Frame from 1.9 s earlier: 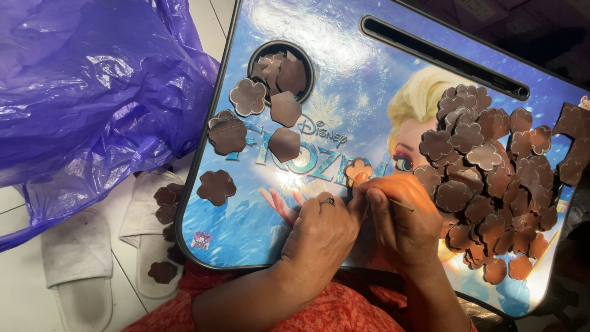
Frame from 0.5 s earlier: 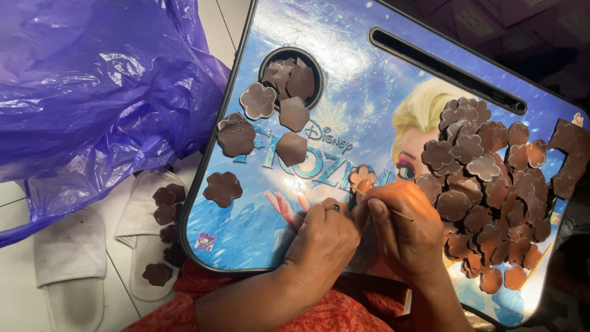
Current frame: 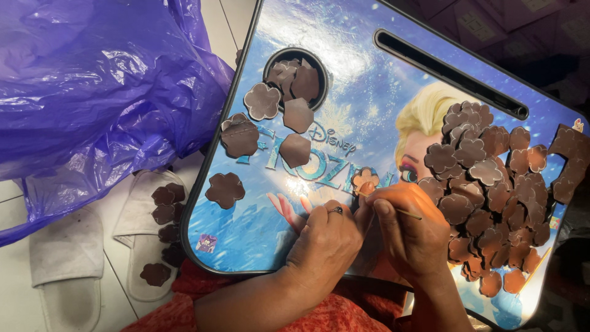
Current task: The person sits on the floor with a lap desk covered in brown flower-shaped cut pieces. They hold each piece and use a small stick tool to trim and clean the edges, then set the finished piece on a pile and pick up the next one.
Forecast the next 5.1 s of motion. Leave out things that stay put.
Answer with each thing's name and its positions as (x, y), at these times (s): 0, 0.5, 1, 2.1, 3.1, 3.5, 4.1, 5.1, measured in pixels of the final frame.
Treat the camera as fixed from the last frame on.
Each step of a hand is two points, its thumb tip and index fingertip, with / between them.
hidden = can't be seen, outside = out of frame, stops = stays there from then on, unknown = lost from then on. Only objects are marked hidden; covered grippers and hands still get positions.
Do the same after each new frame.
thin stick tool: (401, 211) (397, 212) (399, 212) (399, 205) (405, 193) (406, 193) (406, 192) (417, 187)
left hand: (346, 221)/(357, 191) (345, 224)/(348, 207) (346, 223)/(347, 204) (345, 221)/(351, 189) (344, 220)/(357, 185) (342, 220)/(352, 184) (343, 224)/(351, 187) (350, 222)/(359, 188)
right hand: (379, 199)/(377, 198) (377, 201)/(377, 201) (377, 199)/(377, 199) (377, 191)/(377, 192) (381, 178)/(378, 179) (384, 179)/(381, 181) (385, 177)/(383, 177) (395, 171)/(393, 172)

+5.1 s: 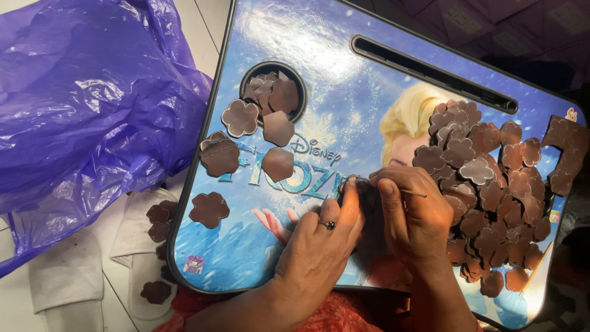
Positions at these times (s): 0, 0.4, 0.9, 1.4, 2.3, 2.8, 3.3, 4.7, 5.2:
thin stick tool: (406, 191) (404, 198) (409, 206) (403, 210) (392, 219) (392, 224) (383, 229) (401, 222) (423, 214)
left hand: (343, 229)/(349, 194) (344, 227)/(352, 189) (351, 231)/(354, 183) (345, 227)/(352, 185) (352, 201)/(355, 189) (343, 202)/(352, 190) (339, 203)/(349, 192) (342, 205)/(353, 191) (348, 203)/(346, 174)
right hand: (382, 177)/(380, 177) (382, 184)/(380, 184) (387, 191)/(385, 192) (385, 194)/(383, 194) (375, 208)/(374, 209) (371, 213)/(370, 212) (360, 215)/(359, 214) (382, 206)/(378, 208) (414, 208)/(398, 202)

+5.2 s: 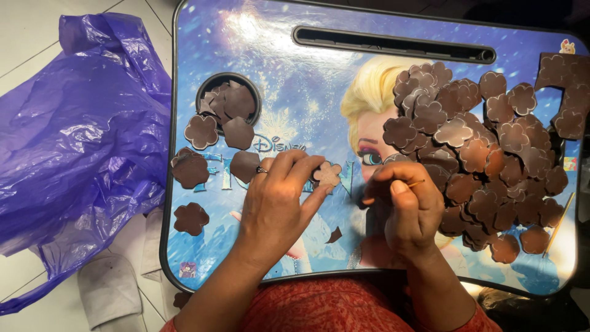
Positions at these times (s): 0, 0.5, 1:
thin stick tool: (407, 185) (349, 165) (362, 170)
small light brown flower template: (327, 174) (275, 142) (287, 150)
dark brown flower piece: hidden (313, 156) (360, 178)
left hand: (328, 188)/(320, 161) (267, 144)/(262, 134) (279, 149)/(275, 137)
right hand: (398, 182)/(380, 178) (342, 167)/(345, 149) (354, 173)/(362, 161)

